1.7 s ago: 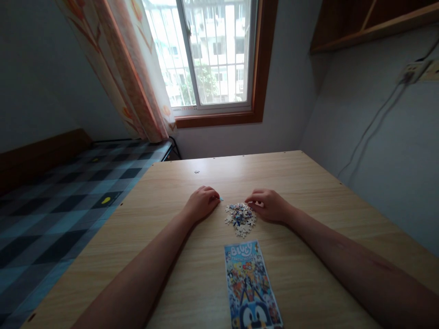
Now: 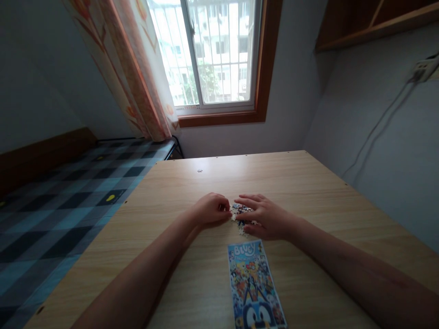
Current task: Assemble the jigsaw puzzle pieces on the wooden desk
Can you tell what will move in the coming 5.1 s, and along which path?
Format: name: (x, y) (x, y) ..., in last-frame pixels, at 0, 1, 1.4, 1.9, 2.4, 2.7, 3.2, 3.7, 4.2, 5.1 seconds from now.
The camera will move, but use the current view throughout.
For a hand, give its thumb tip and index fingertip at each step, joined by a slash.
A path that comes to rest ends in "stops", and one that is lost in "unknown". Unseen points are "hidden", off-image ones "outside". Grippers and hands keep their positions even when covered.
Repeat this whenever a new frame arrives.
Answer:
pale jigsaw piece: hidden hidden hidden (229, 206) (201, 191) (199, 191) (197, 188) (190, 176) (195, 173) (195, 171)
left hand: (230, 215)/(226, 215) (224, 212)/(228, 213) (227, 209)/(230, 206) (228, 208)/(232, 207) (200, 191)/(200, 192) (189, 186)/(193, 185) (197, 189)/(197, 191) (187, 177)/(190, 177) (191, 172)/(194, 170) (192, 171)/(195, 171)
right hand: (245, 229)/(236, 220) (249, 211)/(246, 212) (250, 206)/(243, 206) (251, 202)/(245, 205) (251, 203)/(247, 205) (250, 202)/(247, 205) (259, 192)/(256, 200) (263, 180)/(259, 188) (255, 173)/(253, 177) (252, 177)/(251, 179)

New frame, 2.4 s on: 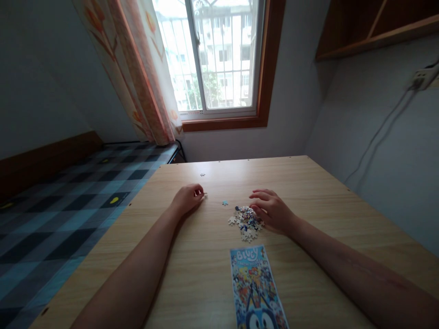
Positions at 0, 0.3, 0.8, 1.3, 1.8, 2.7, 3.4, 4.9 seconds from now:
pale jigsaw piece: (204, 195) (202, 194) (200, 191) (193, 179) (198, 176) stops
left hand: (203, 195)/(203, 195) (192, 190)/(196, 188) (200, 192)/(200, 195) (191, 180)/(193, 180) (194, 176)/(197, 174) stops
right hand: (253, 207)/(250, 209) (253, 206)/(250, 209) (262, 196)/(258, 204) (265, 184)/(262, 192) (257, 177)/(255, 181) (255, 181)/(253, 184) stops

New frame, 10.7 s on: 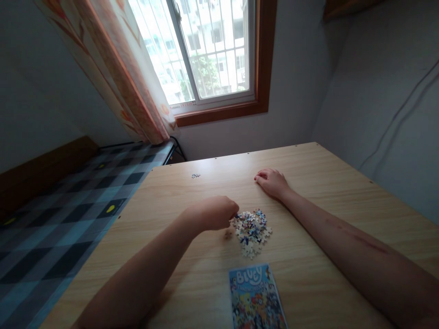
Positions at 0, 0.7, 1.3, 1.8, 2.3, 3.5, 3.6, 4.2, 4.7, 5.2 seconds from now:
small whitish jigsaw piece: (237, 216) (184, 178) (184, 180) (187, 178) stops
left hand: (224, 222)/(227, 223) (182, 180)/(185, 179) (183, 180)/(183, 181) (186, 177)/(187, 177) (187, 177)/(189, 177) (187, 177)/(189, 176) (187, 177)/(189, 176) (175, 172)/(179, 172) (186, 176)/(188, 176) (186, 177)/(189, 176)

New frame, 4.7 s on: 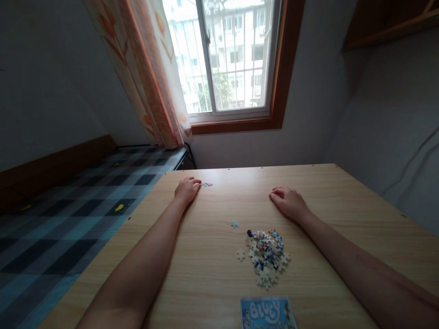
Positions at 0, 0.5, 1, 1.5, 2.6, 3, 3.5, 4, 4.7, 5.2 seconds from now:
dark blue puzzle piece: (249, 233) (249, 233) (249, 233) (249, 233) (255, 211) (254, 220) hidden hidden (254, 220) (254, 220)
pale blue patterned puzzle piece: hidden hidden hidden hidden hidden hidden (251, 237) (252, 234) (261, 209) (263, 210)
right hand: (272, 194)/(270, 197) (272, 195)/(270, 197) (259, 216)/(251, 217) (254, 227)/(245, 230) (259, 211)/(256, 214) (259, 221)/(253, 223) (257, 232)/(248, 236) (252, 233)/(252, 235) (263, 207)/(260, 208) (264, 206)/(259, 203)

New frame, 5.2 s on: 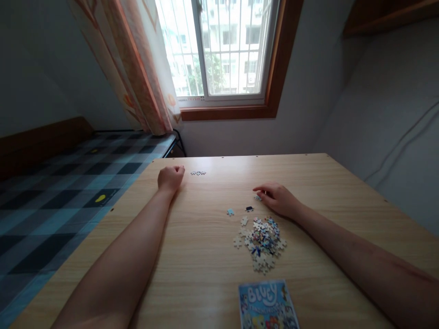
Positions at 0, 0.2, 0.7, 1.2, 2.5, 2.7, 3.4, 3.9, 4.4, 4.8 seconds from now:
small cream jigsaw piece: hidden hidden hidden (259, 222) (256, 220) (252, 215) (254, 181) (180, 165) (180, 174) (180, 175)
left hand: (183, 167)/(183, 175) (183, 167)/(183, 175) (182, 166)/(182, 174) (183, 166)/(183, 174) (183, 166)/(183, 175) (186, 164)/(184, 175) (256, 183)/(260, 184) (180, 166)/(182, 163) (175, 175)/(180, 173) (177, 175)/(179, 174)
right hand: (259, 194)/(253, 192) (257, 196)/(252, 193) (249, 210)/(245, 213) (264, 225)/(256, 225) (260, 223)/(258, 223) (255, 217)/(257, 217) (256, 185)/(258, 186) (271, 181)/(266, 181) stops

